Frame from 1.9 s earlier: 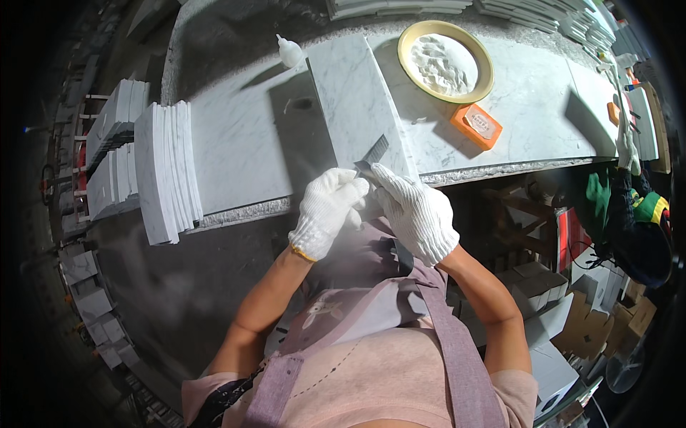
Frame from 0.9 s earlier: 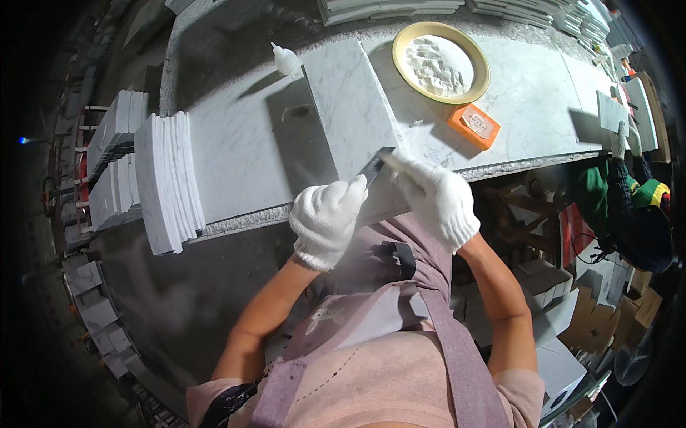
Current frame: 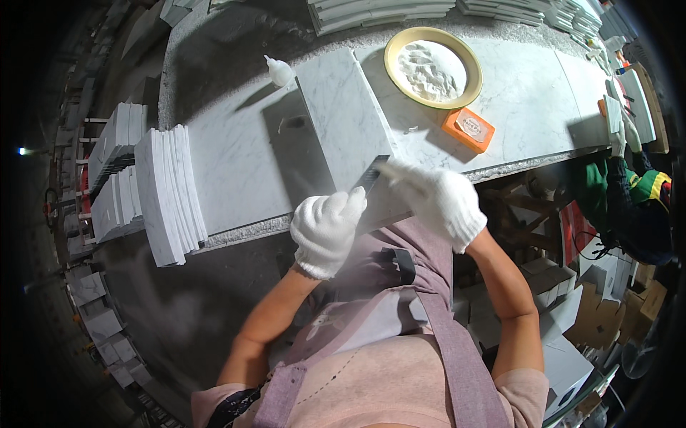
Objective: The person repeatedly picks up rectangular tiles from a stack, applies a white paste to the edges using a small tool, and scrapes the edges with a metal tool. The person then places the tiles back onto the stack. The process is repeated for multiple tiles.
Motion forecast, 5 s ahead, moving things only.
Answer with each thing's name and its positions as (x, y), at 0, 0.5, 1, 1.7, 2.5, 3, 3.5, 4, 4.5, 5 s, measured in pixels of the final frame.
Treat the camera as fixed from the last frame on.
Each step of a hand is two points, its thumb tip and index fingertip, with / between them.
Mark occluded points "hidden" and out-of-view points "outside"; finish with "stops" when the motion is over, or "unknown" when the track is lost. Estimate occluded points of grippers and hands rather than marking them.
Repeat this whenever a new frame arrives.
flat metal scraper blade: (371, 173) (369, 169) (385, 117) (402, 60) (399, 53) stops
narrow metal scraper blade: (385, 182) (384, 188) (413, 167) (462, 202) (457, 208) (460, 229) (454, 167) (450, 129) (432, 119) (429, 118)
left hand: (356, 200)/(359, 192) (353, 193)/(352, 181) (360, 177)/(355, 161) (391, 51)/(376, 52) (441, 273)/(445, 260) (381, 239)/(383, 201) (376, 187)/(378, 154) (408, 267)/(426, 230) (304, 185)/(293, 167) (310, 162)/(285, 135)
right hand: (405, 187)/(384, 169) (403, 199)/(394, 172) (419, 189)/(436, 150) (467, 214)/(470, 195) (466, 221)/(463, 196) (462, 249)/(453, 236) (447, 181)/(443, 176) (443, 149)/(447, 139) (433, 136)/(438, 126) (431, 135)/(437, 125)

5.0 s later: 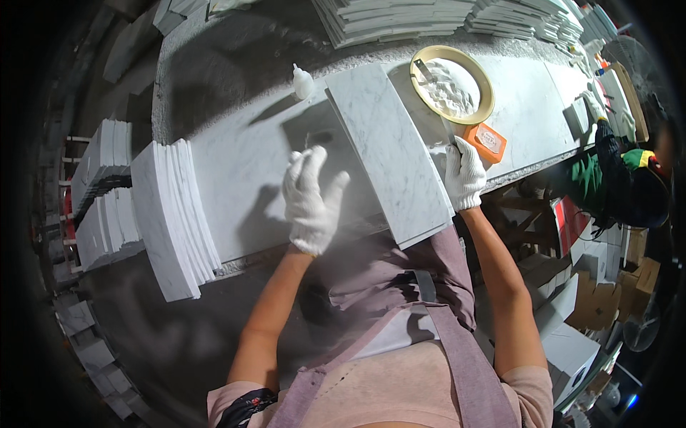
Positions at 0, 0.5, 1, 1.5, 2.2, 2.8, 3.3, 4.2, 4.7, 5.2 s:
narrow metal scraper blade: (449, 133) (448, 135) (447, 135) (442, 134) (443, 136) (442, 133) (455, 145) (433, 149) (486, 165) (455, 111)
small white squeeze bottle: (303, 83) (303, 83) (300, 86) (300, 86) (267, 82) (266, 115) (331, 198) (393, 179) (394, 176) (407, 164)
left hand: (344, 178)/(320, 150) (310, 112)/(287, 94) (302, 93)/(290, 91) (304, 95)/(283, 80) (272, 80)/(264, 83) (270, 119)/(257, 116) (331, 189)/(328, 185) (391, 176)/(381, 173) (388, 177)/(370, 164) (403, 170)/(388, 155)
right hand: (452, 148)/(456, 139) (451, 148)/(455, 138) (446, 150)/(450, 140) (447, 149)/(451, 140) (447, 151)/(449, 140) (447, 150)/(449, 139) (458, 159)/(456, 151) (442, 165)/(445, 155) (492, 182)/(488, 174) (470, 120)/(467, 113)

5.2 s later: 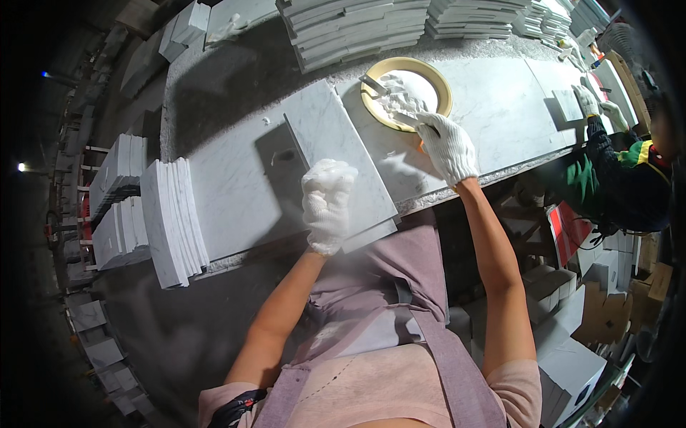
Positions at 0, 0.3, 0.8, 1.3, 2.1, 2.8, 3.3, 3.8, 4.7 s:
narrow metal scraper blade: (407, 120) (399, 108) (398, 113) (397, 114) (403, 215) (394, 220) (434, 224) (412, 224) (384, 218)
small white squeeze bottle: (336, 173) (337, 173) (338, 174) (338, 174) (337, 173) (337, 174) (311, 186) (316, 204) (329, 206)
left hand: (346, 180)/(330, 167) (351, 182)/(340, 173) (352, 182)/(345, 172) (353, 180)/(346, 173) (350, 178)/(338, 170) (353, 176)/(347, 172) (314, 186)/(295, 173) (330, 205)/(309, 187) (341, 213)/(331, 198)
right hand: (423, 126)/(422, 121) (410, 114)/(408, 113) (409, 117)/(407, 110) (410, 116)/(407, 109) (417, 222)/(416, 209) (416, 230)/(412, 216) (428, 242)/(422, 234) (420, 232)/(416, 212) (398, 242)/(387, 218)

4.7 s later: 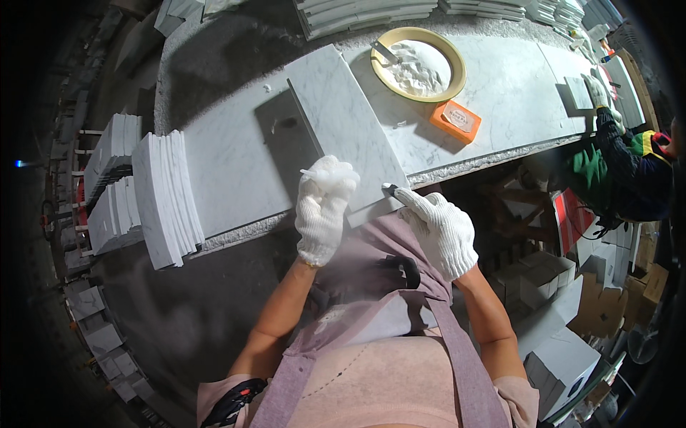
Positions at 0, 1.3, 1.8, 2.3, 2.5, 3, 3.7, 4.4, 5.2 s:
narrow metal scraper blade: (394, 192) (387, 190) (414, 190) (434, 186) (431, 186) (442, 194) stops
small white squeeze bottle: (336, 177) (340, 172) (334, 167) (330, 166) (324, 167) (329, 172) (356, 182) (359, 185) (361, 184)
left hand: (349, 184)/(338, 168) (351, 179)/(346, 164) (342, 175)/(332, 157) (336, 176)/(329, 151) (326, 174)/(321, 149) (321, 180)/(321, 154) (341, 182)/(357, 166) stops
right hand: (409, 217)/(398, 191) (405, 214)/(395, 192) (424, 217)/(421, 190) (432, 206)/(436, 186) (432, 207)/(436, 187) (436, 216)/(444, 198) (432, 207)/(442, 194) stops

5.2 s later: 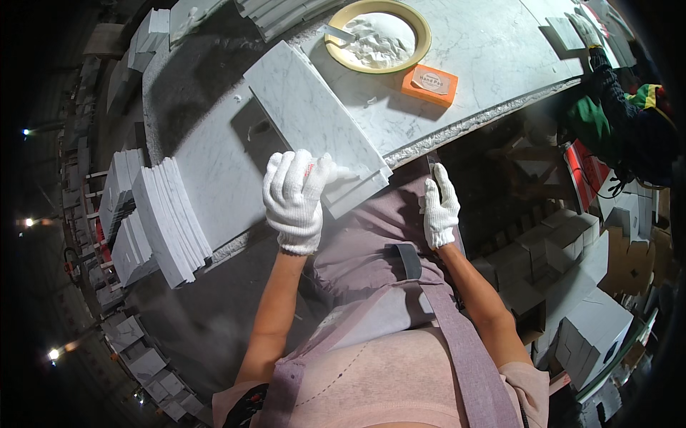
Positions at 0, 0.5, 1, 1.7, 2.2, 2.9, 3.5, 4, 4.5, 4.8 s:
small white squeeze bottle: (337, 173) (336, 172) (282, 154) (232, 109) (223, 118) (224, 126) (236, 123) (246, 96) (239, 109) (238, 110)
left hand: (316, 175)/(326, 159) (322, 176)/(327, 160) (289, 161)/(270, 142) (234, 111)/(224, 110) (231, 108)/(223, 108) (235, 119)/(232, 118) (237, 121)/(236, 125) (238, 93)/(242, 90) (248, 113)/(237, 113) (247, 113)/(234, 108)
right hand: (428, 181)/(438, 165) (429, 182)/(438, 165) (438, 182)/(447, 168) (439, 177)/(448, 163) (432, 176)/(438, 162) (433, 174)/(442, 159) stops

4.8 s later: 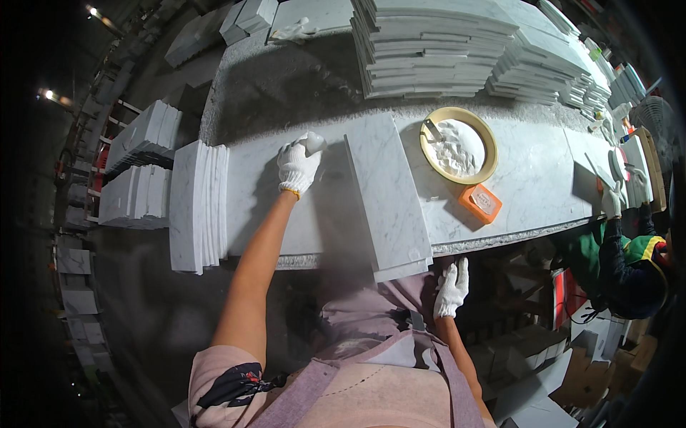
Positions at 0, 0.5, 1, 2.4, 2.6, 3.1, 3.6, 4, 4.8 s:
narrow metal scraper blade: hidden (456, 259) (456, 259) (458, 260) (466, 263) (489, 264) (463, 254) (415, 240) (405, 247)
left hand: (320, 150)/(309, 138) (333, 195)/(316, 167) (415, 263)/(422, 223) (397, 286)/(404, 251) (397, 290)/(411, 254) (403, 275)/(419, 236) (397, 317)/(415, 307) (417, 199)/(419, 178) (414, 196)/(421, 180)
right hand: (454, 267)/(458, 263) (452, 266)/(457, 261) (452, 266)/(462, 258) (456, 267)/(464, 258) (463, 274)/(472, 264) (481, 273)/(477, 265) (462, 280)/(467, 256) (430, 260)/(428, 241) (430, 259)/(414, 245)

